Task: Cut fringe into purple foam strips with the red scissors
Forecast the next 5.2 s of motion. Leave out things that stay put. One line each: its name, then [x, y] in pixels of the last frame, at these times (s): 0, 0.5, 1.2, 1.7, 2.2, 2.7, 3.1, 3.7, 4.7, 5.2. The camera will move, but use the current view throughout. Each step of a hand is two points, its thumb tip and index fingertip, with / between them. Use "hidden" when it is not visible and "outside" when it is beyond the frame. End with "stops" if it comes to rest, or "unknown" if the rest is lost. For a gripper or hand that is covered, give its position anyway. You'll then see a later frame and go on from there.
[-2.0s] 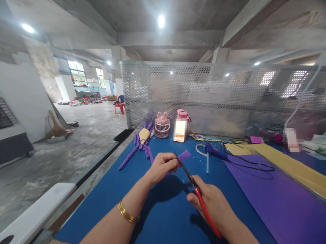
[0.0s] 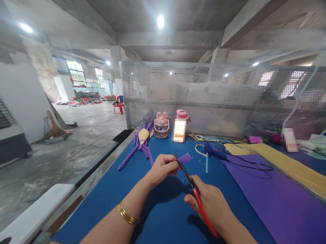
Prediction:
red-handled scissors: [196, 192] [197, 192] [197, 191] [196, 190] [196, 190] [196, 190] [196, 190] [196, 189] [196, 188] [194, 183]
right hand: [183, 193]/[189, 188] [184, 192]/[189, 187] [188, 194]/[187, 189] [196, 190]/[186, 192] unknown

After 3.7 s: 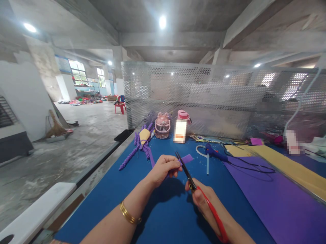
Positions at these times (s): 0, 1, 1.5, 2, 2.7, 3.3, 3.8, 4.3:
red-handled scissors: [197, 190] [197, 189] [195, 184] [186, 176] [189, 180] stops
purple foam strip: [185, 160] [186, 159] [182, 156] [175, 155] [179, 158] stops
left hand: [182, 163]/[181, 170] [183, 162]/[183, 170] [180, 158]/[180, 166] [173, 158]/[173, 165] [175, 161]/[176, 168] stops
right hand: [195, 189]/[187, 194] [194, 185]/[187, 192] [195, 176]/[186, 186] [180, 176]/[181, 184] [186, 180]/[182, 187] [184, 182]/[183, 188] [185, 183]/[182, 185] [183, 189]/[181, 183]

